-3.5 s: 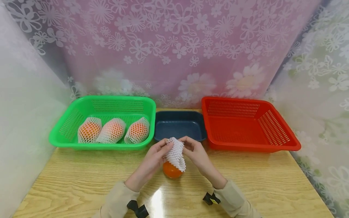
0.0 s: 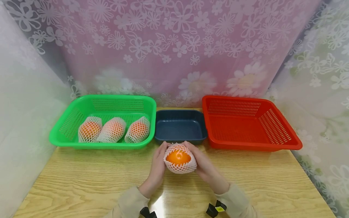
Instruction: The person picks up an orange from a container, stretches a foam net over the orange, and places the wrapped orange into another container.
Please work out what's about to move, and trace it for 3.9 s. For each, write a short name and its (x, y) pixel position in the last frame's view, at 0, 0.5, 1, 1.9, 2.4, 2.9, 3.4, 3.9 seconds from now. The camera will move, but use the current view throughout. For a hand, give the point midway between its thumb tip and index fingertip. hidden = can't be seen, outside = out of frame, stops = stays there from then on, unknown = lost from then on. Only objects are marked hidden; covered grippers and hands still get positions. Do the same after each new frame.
orange: (179, 159) (182, 158) (184, 160) (182, 146) (176, 147) (124, 116) (62, 118) hidden
white foam net: (180, 160) (182, 159) (183, 162) (182, 149) (175, 149) (124, 117) (63, 117) hidden
left hand: (175, 144) (181, 143) (182, 144) (180, 136) (181, 144) (129, 112) (70, 114) unknown
right hand: (186, 143) (191, 138) (186, 141) (181, 143) (181, 139) (183, 139) (178, 146) unknown

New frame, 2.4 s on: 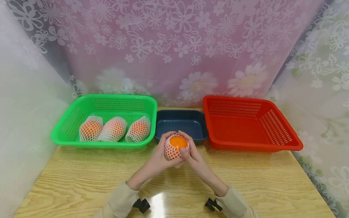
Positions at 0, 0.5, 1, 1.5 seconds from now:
orange: (177, 147) (125, 115) (64, 117) hidden
white foam net: (176, 149) (125, 116) (64, 116) hidden
left hand: (182, 144) (130, 112) (71, 113) unknown
right hand: (182, 139) (184, 139) (179, 146) unknown

